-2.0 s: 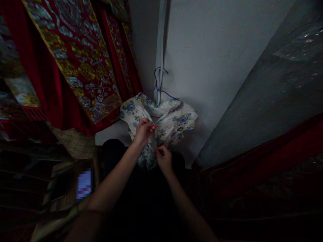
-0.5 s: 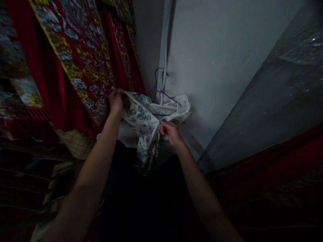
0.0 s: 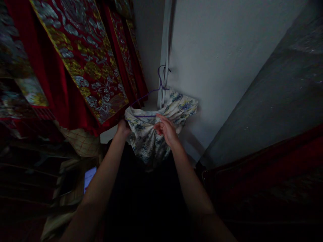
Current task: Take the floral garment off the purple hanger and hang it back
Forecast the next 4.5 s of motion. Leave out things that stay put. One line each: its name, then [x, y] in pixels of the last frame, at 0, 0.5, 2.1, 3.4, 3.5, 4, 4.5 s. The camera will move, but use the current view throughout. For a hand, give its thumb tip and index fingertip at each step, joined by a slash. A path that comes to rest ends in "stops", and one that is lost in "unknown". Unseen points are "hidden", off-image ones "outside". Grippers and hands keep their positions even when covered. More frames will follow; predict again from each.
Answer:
white floral garment: [154, 133] [160, 131] [155, 136] [159, 130] [162, 129] [146, 155] [154, 130]
purple wire hanger: [161, 93] [161, 93] [161, 93] [161, 91] [161, 89] [138, 102] [178, 91]
left hand: [131, 114]/[133, 116] [141, 135]/[142, 134] [129, 122]/[131, 122] [141, 95]/[140, 97] [141, 95]/[141, 97] [147, 89]/[153, 101] unknown
right hand: [160, 119]/[155, 116] [168, 127]/[176, 123] [175, 114]/[176, 116] [207, 105]/[198, 106] [223, 95]/[202, 97] [161, 131]/[161, 108] [182, 118]/[194, 96]

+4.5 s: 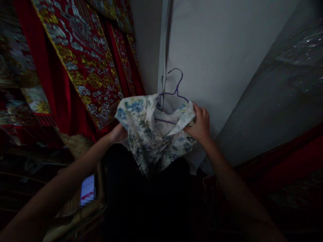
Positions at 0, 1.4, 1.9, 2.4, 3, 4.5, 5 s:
white floral garment: [153, 134] [155, 134] [158, 130] [159, 131] [162, 130] [158, 134] [164, 138]
purple wire hanger: [175, 98] [161, 102] stops
right hand: [180, 123]/[191, 102] [154, 150]/[156, 158] [161, 147]/[161, 155] [167, 102]/[167, 107] [168, 114]/[166, 123] [161, 143]/[163, 153] [153, 159]/[157, 167]

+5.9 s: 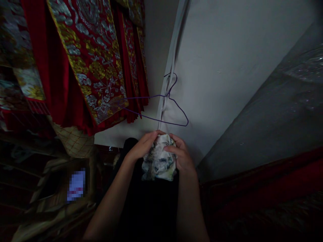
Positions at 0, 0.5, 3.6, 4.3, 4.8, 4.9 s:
white floral garment: [160, 159] [154, 146] [162, 138] [165, 132] [172, 145] [159, 162]
purple wire hanger: [166, 103] [166, 103] [171, 97] [175, 84] [162, 95] [156, 111]
left hand: [160, 134]/[166, 140] [152, 137]/[146, 143] [144, 101]/[141, 106] [142, 95]/[143, 90] [158, 96]/[164, 103] [163, 104]/[168, 111]
right hand: [165, 148]/[166, 140] [171, 120]/[171, 114] unknown

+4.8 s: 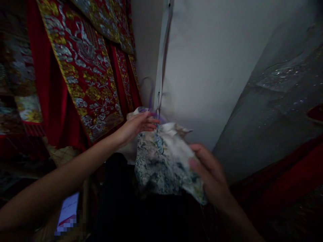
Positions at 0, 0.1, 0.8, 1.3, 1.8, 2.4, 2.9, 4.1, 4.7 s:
white floral garment: [164, 158] [151, 176] [141, 161] [156, 147] [159, 145] [158, 144] [154, 143] [149, 143] [151, 146]
purple wire hanger: [150, 113] [144, 129] [136, 119] [156, 110] [156, 117] stops
left hand: [149, 113]/[155, 118] [153, 120]/[159, 126] [128, 112]/[128, 109] [152, 147]/[155, 141] [154, 162]/[156, 163] [154, 164]/[156, 163] [150, 165]/[143, 158] [155, 166]/[156, 167] [147, 113]/[147, 114]
right hand: [190, 158]/[183, 152] [163, 194]/[155, 180] [177, 122]/[175, 124] [196, 122]/[193, 124] [165, 155]/[164, 155] [153, 160]/[157, 161] [151, 161]/[150, 166] [162, 117]/[162, 121] [158, 125]/[159, 132]

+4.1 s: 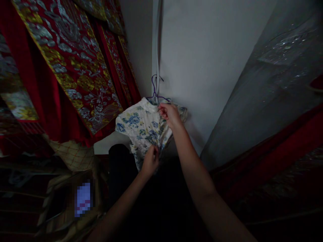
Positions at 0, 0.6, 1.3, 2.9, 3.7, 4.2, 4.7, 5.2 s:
white floral garment: [150, 131] [153, 133] [157, 134] [151, 142] [151, 145] [159, 134] [155, 137] [156, 133]
purple wire hanger: [155, 98] [155, 98] [155, 98] [155, 98] [155, 98] [155, 99] [152, 100] [135, 100]
left hand: [158, 152]/[159, 152] [146, 99]/[146, 101] [139, 138]/[138, 138] [129, 139]/[131, 137] [131, 113]/[137, 105] [131, 102]/[132, 101] [129, 104]/[128, 107] [127, 108]/[131, 101]
right hand: [161, 103]/[161, 108] [158, 112]/[159, 119] [151, 147]/[155, 153] [167, 119]/[169, 121] [166, 126]/[164, 127] [189, 112]/[189, 112] unknown

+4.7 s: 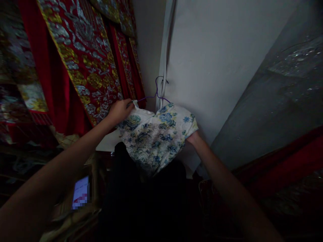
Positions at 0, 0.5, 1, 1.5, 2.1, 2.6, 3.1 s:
white floral garment: [156, 138] [158, 134] [143, 176] [149, 138] [159, 137] [154, 137] [157, 135]
purple wire hanger: [157, 101] [140, 100] [146, 128] [171, 108] [164, 105] stops
left hand: [134, 104]/[133, 107] [132, 107]/[136, 100] [154, 125]/[158, 121] unknown

